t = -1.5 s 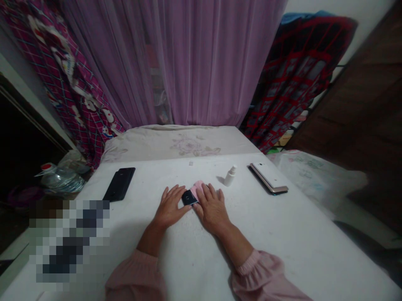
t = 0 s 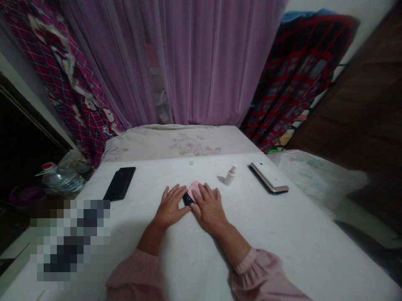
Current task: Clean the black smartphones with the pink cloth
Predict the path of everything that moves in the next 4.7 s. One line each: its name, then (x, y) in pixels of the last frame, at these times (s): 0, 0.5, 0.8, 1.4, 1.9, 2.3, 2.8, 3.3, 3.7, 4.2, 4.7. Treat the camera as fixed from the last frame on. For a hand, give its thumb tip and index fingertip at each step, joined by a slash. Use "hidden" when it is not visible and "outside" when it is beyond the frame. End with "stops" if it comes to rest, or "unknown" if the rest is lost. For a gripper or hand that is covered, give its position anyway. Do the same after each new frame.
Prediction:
pink cloth: (194, 190) (200, 187) (194, 190) (193, 190) (199, 188) (202, 188) (199, 197) (193, 193) (192, 189) (196, 191) (198, 195)
right hand: (192, 204)/(192, 191) (200, 198)/(199, 187) (195, 201)/(193, 190) (194, 200)/(191, 189) (200, 198)/(198, 188) (204, 197)/(202, 187) (201, 211)/(199, 195) (193, 207)/(192, 192) (193, 200)/(192, 187) (198, 204)/(196, 190) (199, 211)/(198, 194)

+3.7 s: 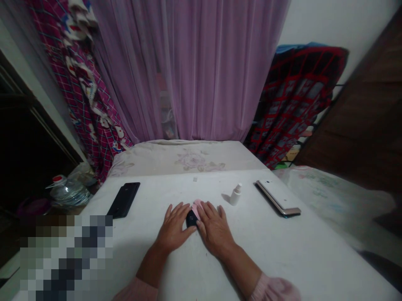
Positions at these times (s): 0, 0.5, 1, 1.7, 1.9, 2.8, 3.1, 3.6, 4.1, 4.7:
pink cloth: (197, 207) (201, 210) (202, 215) (204, 213) (199, 209) (200, 210) (200, 213) (196, 214) (196, 216) (203, 212)
right hand: (198, 220)/(196, 206) (202, 225)/(200, 209) (203, 233)/(203, 214) (203, 230)/(204, 213) (199, 224)/(200, 208) (203, 219)/(200, 207) (207, 216)/(201, 207) (202, 216)/(197, 207) (203, 220)/(197, 208) (208, 218)/(204, 207)

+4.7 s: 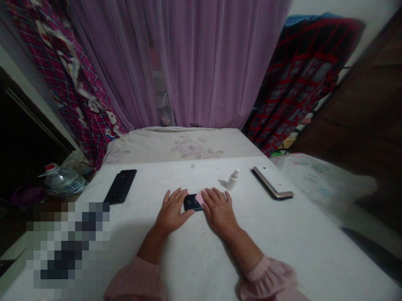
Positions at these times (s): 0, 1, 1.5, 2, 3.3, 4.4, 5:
pink cloth: (200, 197) (193, 200) (201, 201) (212, 191) (198, 194) hidden hidden
left hand: (192, 210)/(189, 194) (192, 209)/(189, 193) (184, 199)/(182, 189) (201, 215)/(190, 190) (191, 213)/(189, 199) stops
right hand: (204, 203)/(201, 192) (197, 205)/(193, 194) (204, 205)/(200, 199) (215, 193)/(211, 189) (199, 206)/(195, 194) (199, 197)/(196, 192) (200, 198)/(197, 191)

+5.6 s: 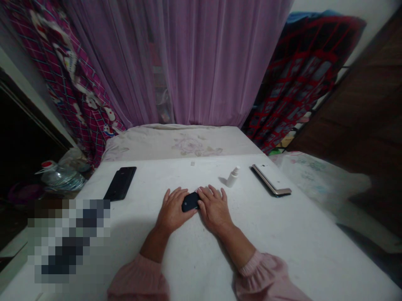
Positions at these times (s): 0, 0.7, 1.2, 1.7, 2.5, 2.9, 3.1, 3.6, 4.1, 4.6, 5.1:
black smartphone: (194, 201) (194, 200) (194, 200) (194, 199) (194, 200) (195, 199) (196, 200) (195, 199) (195, 199) (194, 200) (201, 211)
pink cloth: (199, 191) (200, 192) (200, 193) (195, 197) (200, 193) (193, 203) (200, 201) (198, 204) (209, 200) (210, 205) (210, 210)
left hand: (193, 209)/(191, 194) (193, 209)/(191, 194) (193, 209)/(191, 194) (191, 208)/(191, 194) (193, 209)/(191, 194) (191, 208)/(190, 194) (193, 209)/(190, 194) (193, 209)/(190, 194) (195, 211)/(190, 192) (193, 209)/(190, 193) (197, 222)/(195, 202)
right hand: (200, 201)/(196, 191) (203, 199)/(200, 189) (201, 203)/(197, 193) (195, 208)/(192, 197) (201, 203)/(197, 193) (197, 214)/(191, 203) (204, 213)/(198, 202) (202, 219)/(196, 206) (211, 213)/(206, 199) (202, 195)/(200, 188) (212, 221)/(209, 205)

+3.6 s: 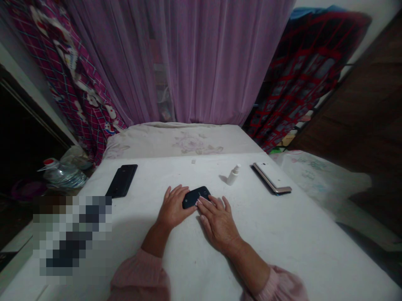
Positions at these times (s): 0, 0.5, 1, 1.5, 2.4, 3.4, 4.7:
black smartphone: (196, 196) (196, 197) (195, 197) (201, 209) (195, 212) (200, 205) (196, 209)
pink cloth: (199, 201) (209, 197) (210, 202) (211, 207) hidden (200, 212) hidden
left hand: (193, 206)/(191, 192) (196, 208)/(191, 190) (194, 206)/(191, 190) (198, 219)/(195, 199) (193, 221)/(191, 201) (192, 215)/(188, 197) (193, 216)/(191, 198)
right hand: (203, 216)/(196, 203) (211, 210)/(207, 196) (202, 193)/(200, 185) (212, 217)/(210, 203) (203, 215)/(199, 202) (202, 228)/(197, 211) (202, 208)/(196, 197)

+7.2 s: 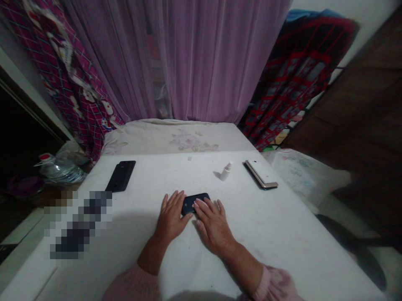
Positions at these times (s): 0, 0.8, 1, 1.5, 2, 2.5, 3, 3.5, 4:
black smartphone: (195, 204) (195, 203) (195, 202) (194, 200) (191, 184) (189, 185) (191, 185) (187, 186) (191, 185)
pink cloth: (196, 204) (207, 206) (210, 202) (202, 186) (200, 185) (198, 184) (196, 183) stops
right hand: (198, 220)/(193, 205) (209, 222)/(204, 205) (212, 215)/(209, 200) (205, 194)/(201, 185) (200, 179)/(198, 174) (196, 182)/(193, 177) (195, 195)/(192, 184) (190, 186)/(189, 177) (191, 192)/(190, 180)

